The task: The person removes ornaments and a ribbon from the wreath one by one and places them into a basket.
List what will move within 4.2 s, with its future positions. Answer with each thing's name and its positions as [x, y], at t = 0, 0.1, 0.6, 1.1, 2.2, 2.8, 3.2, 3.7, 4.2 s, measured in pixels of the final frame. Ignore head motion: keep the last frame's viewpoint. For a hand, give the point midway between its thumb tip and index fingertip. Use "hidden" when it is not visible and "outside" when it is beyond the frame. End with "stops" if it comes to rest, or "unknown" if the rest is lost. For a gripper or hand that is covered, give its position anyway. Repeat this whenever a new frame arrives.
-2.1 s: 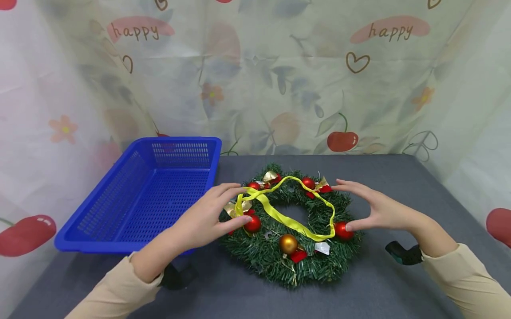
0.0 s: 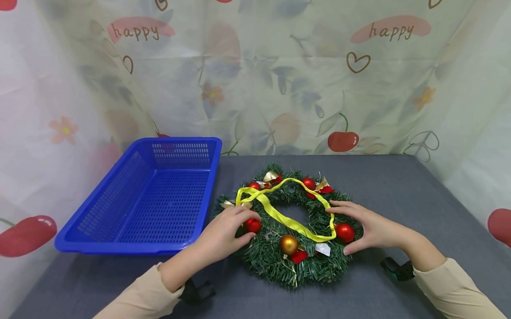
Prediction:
red ball ornament: [253, 224] [253, 225] [251, 226] [248, 225] [240, 212] [231, 198] [223, 191] [204, 180] [193, 175]
left hand: [258, 224] [258, 225] [256, 227] [252, 226] [248, 214] [237, 200] [229, 191] [210, 180] [197, 175]

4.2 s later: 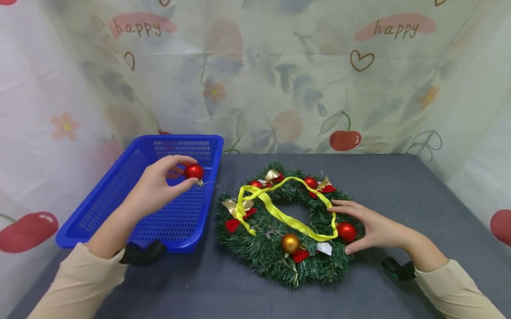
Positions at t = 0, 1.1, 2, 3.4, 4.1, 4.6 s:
red ball ornament: [194, 173] [185, 164] [195, 184] hidden [198, 201] [198, 201]
left hand: [199, 173] [191, 164] [199, 183] [237, 188] [289, 239] [293, 240]

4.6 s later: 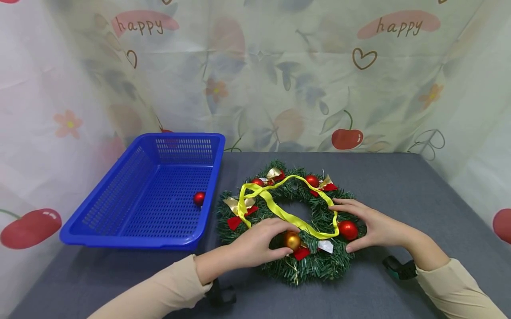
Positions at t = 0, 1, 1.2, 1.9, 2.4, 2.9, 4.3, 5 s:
gold ball ornament: [292, 240] [279, 229] [278, 227] [280, 217] [275, 206] [269, 192] [217, 160] [199, 155]
left hand: [294, 239] [281, 229] [280, 226] [282, 218] [277, 207] [270, 193] [221, 161] [202, 155]

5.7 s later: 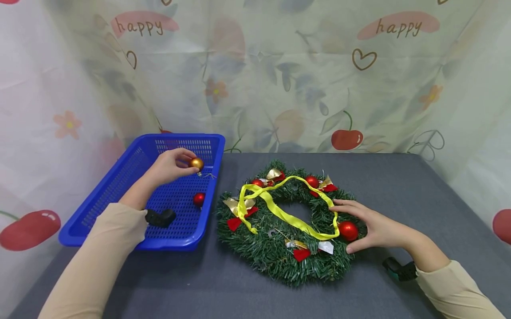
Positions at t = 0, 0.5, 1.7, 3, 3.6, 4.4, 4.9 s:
gold ball ornament: [196, 164] [200, 175] [203, 187] hidden hidden hidden hidden
left hand: [199, 165] [202, 174] [204, 175] [262, 170] [265, 177] [259, 184] [259, 181]

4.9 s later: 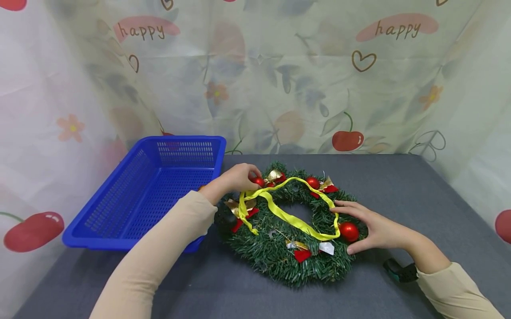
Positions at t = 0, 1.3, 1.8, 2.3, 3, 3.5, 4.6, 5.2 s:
red ball ornament: [258, 183] [253, 180] [250, 180] [246, 179] [235, 174] [226, 175] [211, 170] [207, 169]
left hand: [260, 182] [258, 180] [255, 180] [251, 179] [238, 174] [228, 174] [215, 169] [210, 169]

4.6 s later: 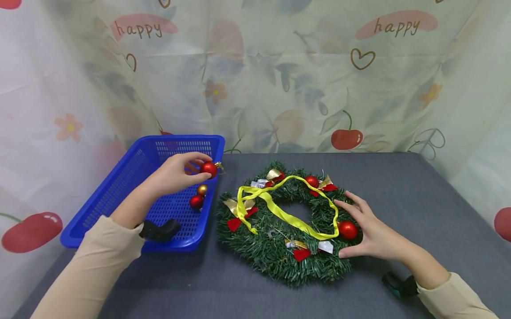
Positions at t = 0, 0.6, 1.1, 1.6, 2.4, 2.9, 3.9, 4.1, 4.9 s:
red ball ornament: [208, 170] [204, 169] [193, 170] [191, 175] [189, 184] [169, 189] stops
left hand: [213, 169] [208, 168] [198, 169] [195, 175] [193, 183] [194, 181] [247, 179] [264, 181] [308, 179]

